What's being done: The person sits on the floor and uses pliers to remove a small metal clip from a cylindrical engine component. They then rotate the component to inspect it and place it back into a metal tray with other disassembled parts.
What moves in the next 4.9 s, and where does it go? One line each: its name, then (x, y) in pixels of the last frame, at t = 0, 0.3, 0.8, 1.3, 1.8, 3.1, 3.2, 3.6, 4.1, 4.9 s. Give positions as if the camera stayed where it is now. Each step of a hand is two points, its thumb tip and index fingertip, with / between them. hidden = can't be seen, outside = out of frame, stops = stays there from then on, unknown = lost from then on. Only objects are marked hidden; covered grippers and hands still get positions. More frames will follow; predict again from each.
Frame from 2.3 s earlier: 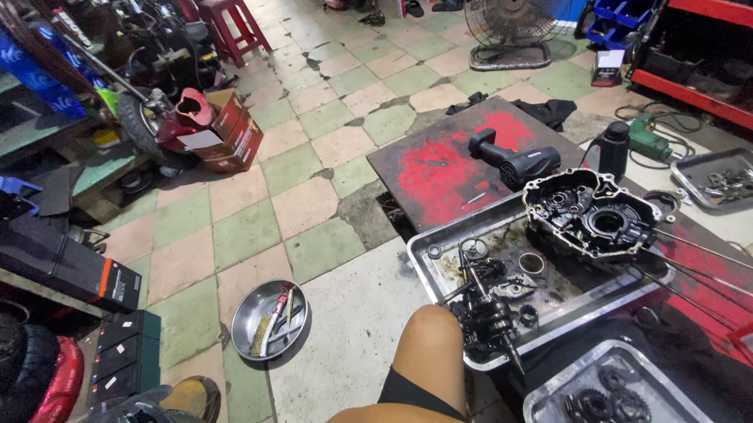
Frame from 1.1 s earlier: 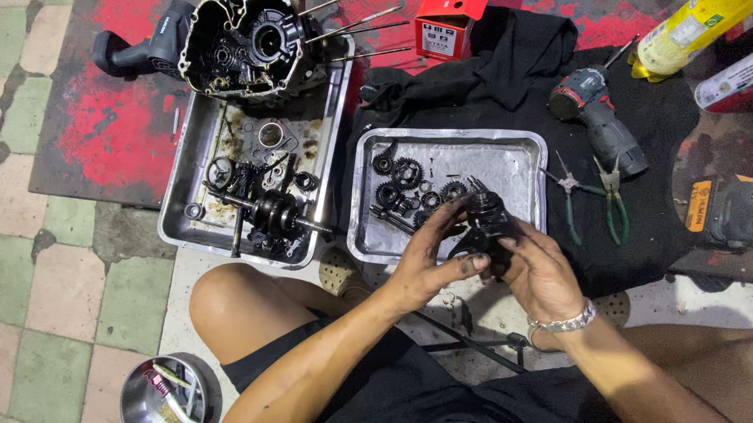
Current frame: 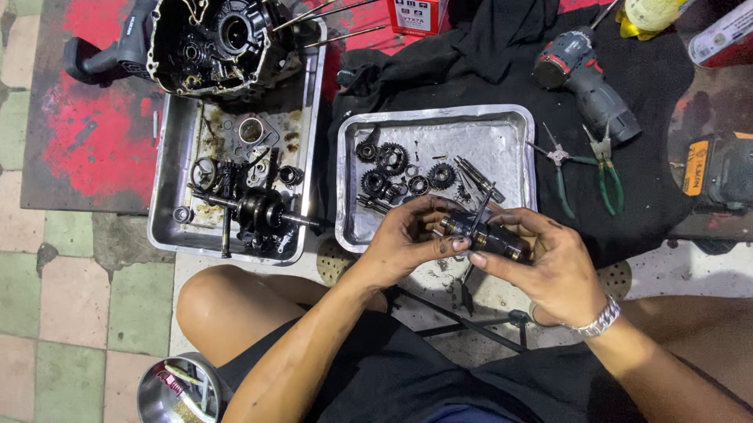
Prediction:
black cylindrical shift drum with forks: (485, 239) (485, 239) (489, 245) (488, 250) (475, 258) (474, 256) (473, 257) (473, 261) (474, 264) (471, 257)
left hand: (461, 250)/(460, 214) (458, 259)/(462, 209) (463, 272)/(466, 214) (459, 274)/(466, 217) (443, 282)/(464, 233) (446, 281)/(468, 229) (445, 281)/(468, 228) (444, 286)/(465, 225) (450, 292)/(467, 228) (443, 283)/(462, 223)
right hand: (479, 262)/(489, 219) (490, 262)/(493, 228) (493, 268)/(497, 231) (493, 281)/(494, 231) (483, 287)/(483, 232) (483, 288)/(489, 234) (488, 285)/(491, 233) (495, 283)/(484, 233) (503, 290)/(483, 234) (476, 286)/(480, 234)

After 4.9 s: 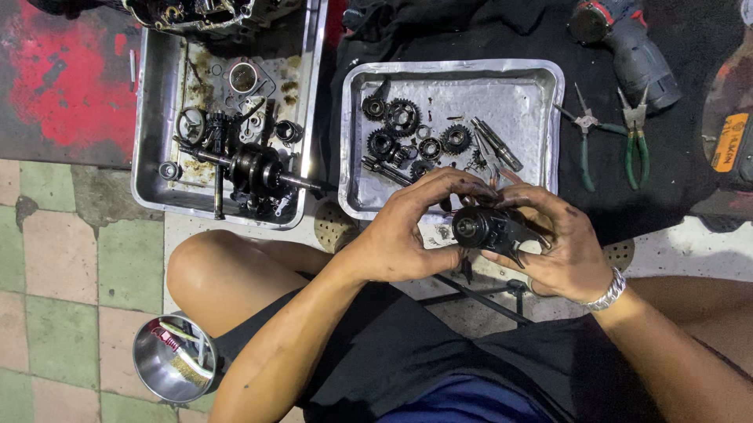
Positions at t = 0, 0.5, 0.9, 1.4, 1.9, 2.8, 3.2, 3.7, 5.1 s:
black cylindrical shift drum with forks: (487, 229) (483, 226) (486, 230) (491, 237) (489, 231) (500, 218) (510, 223) (510, 224) (504, 230)
left hand: (455, 258)/(482, 192) (457, 257)/(480, 191) (463, 261)/(485, 194) (466, 266)/(492, 203) (475, 268)/(485, 201) (487, 242)/(472, 199) (483, 236)/(478, 201) (485, 247)/(483, 194) (471, 246)/(482, 190)
right hand: (488, 259)/(498, 203) (486, 255)/(491, 202) (489, 260)/(493, 202) (493, 261)/(495, 206) (491, 259)/(490, 210) (496, 241)/(517, 202) (501, 241)/(521, 201) (502, 240)/(531, 197) (490, 253)/(525, 179)

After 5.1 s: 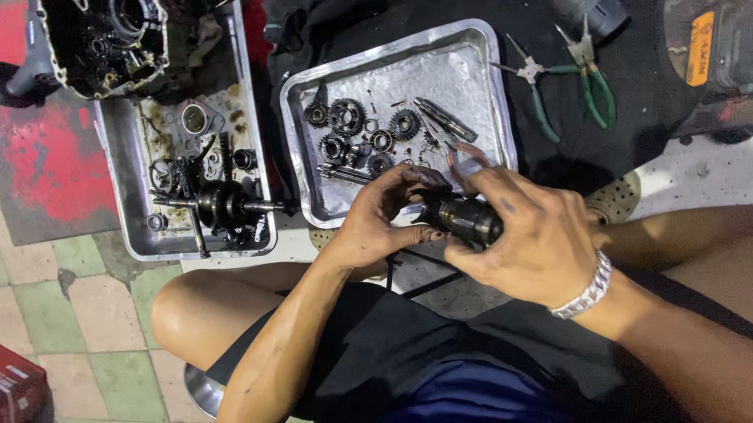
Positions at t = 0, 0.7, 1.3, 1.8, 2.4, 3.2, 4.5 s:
left hand: (437, 240)/(436, 182) (436, 239)/(433, 182) (438, 242)/(430, 187) (439, 256)/(436, 199) (437, 248)/(433, 194) (437, 245)/(432, 192) (444, 242)/(448, 188)
right hand: (452, 245)/(468, 163) (441, 249)/(460, 168) (475, 235)/(467, 186) (475, 243)/(463, 196) (473, 235)/(465, 189) (473, 233)/(464, 188) (473, 228)/(486, 194)

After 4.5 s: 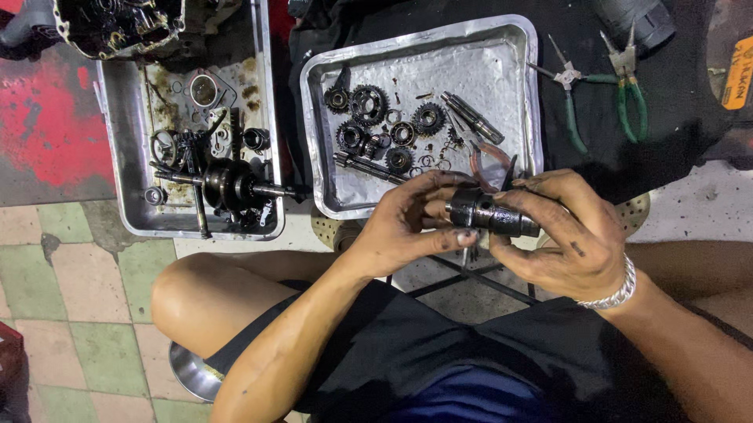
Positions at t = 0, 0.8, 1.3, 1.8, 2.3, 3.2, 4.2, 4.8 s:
black cylindrical shift drum with forks: (492, 216) (497, 207) (493, 209) (492, 206) (492, 209) (492, 210) (490, 206) (476, 224)
left hand: (464, 242)/(469, 186) (469, 240)/(465, 180) (452, 199)/(456, 192) (454, 197)/(455, 188) (454, 192)/(457, 194) (450, 184)/(453, 194) (471, 239)/(470, 178) (467, 242)/(454, 203)
right hand: (493, 229)/(511, 196) (495, 226)/(513, 177) (491, 227)/(505, 180) (493, 227)/(502, 183) (487, 236)/(499, 188) (492, 233)/(499, 184) (509, 208)/(491, 197) (500, 244)/(478, 230)

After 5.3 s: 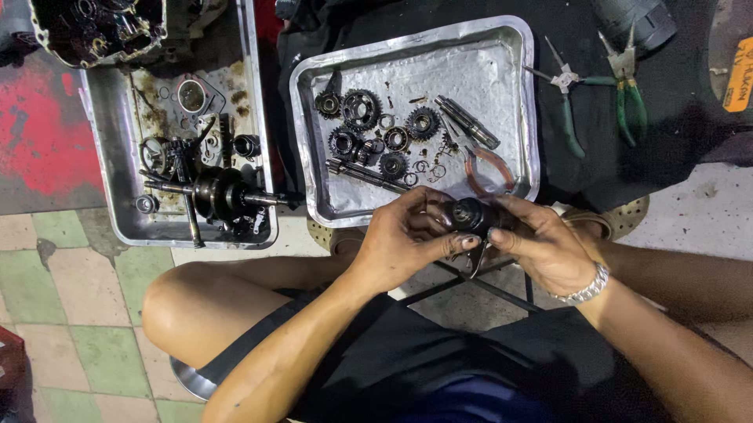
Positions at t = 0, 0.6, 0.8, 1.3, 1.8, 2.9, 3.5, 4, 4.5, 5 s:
black cylindrical shift drum with forks: (474, 222) (510, 200) (510, 196) (503, 190) (498, 189) (480, 201) (471, 204) stops
left hand: (469, 247)/(455, 209) (420, 166)/(426, 148) (419, 159)/(437, 139) (429, 164)/(440, 147) (440, 193)/(442, 166) (449, 208)/(450, 184) (438, 193)/(439, 172) (447, 202)/(447, 184) (439, 198)/(443, 179) (445, 203)/(443, 179)
right hand: (495, 234)/(482, 209) (543, 201)/(514, 183) (542, 195)/(512, 182) (534, 187)/(504, 178) (535, 191)/(502, 180) (509, 199)/(484, 185) (493, 206)/(476, 200) (490, 202)/(482, 195) (497, 199)/(468, 198) (488, 211)/(477, 187)

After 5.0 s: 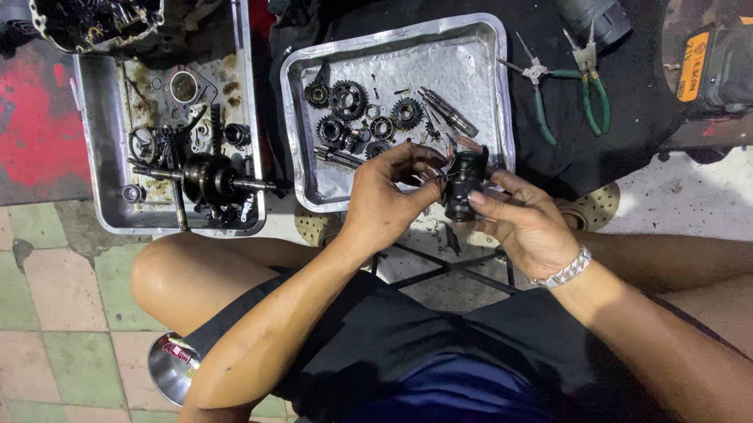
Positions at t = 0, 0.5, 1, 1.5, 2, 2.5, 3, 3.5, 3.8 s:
black cylindrical shift drum with forks: (465, 186) (482, 171) (493, 174) (498, 171) (482, 182) (478, 187) stops
small metal clip: (445, 172) (448, 191) (446, 190) (454, 181) hidden hidden hidden hidden hidden
left hand: (440, 186)/(438, 163) (447, 199)/(446, 166) (441, 201)/(446, 175) (456, 189)/(448, 161) (455, 189)/(441, 159) (456, 187)/(443, 165) (462, 199)/(454, 173) (453, 205)/(456, 179) (452, 210)/(460, 183)
right hand: (481, 197)/(471, 174) (475, 207)/(503, 143) (478, 206)/(522, 143) (476, 201)/(519, 152) (477, 204)/(480, 157) (472, 206)/(472, 163) (466, 213)/(466, 166) (471, 217)/(463, 168) (471, 217)/(464, 163)

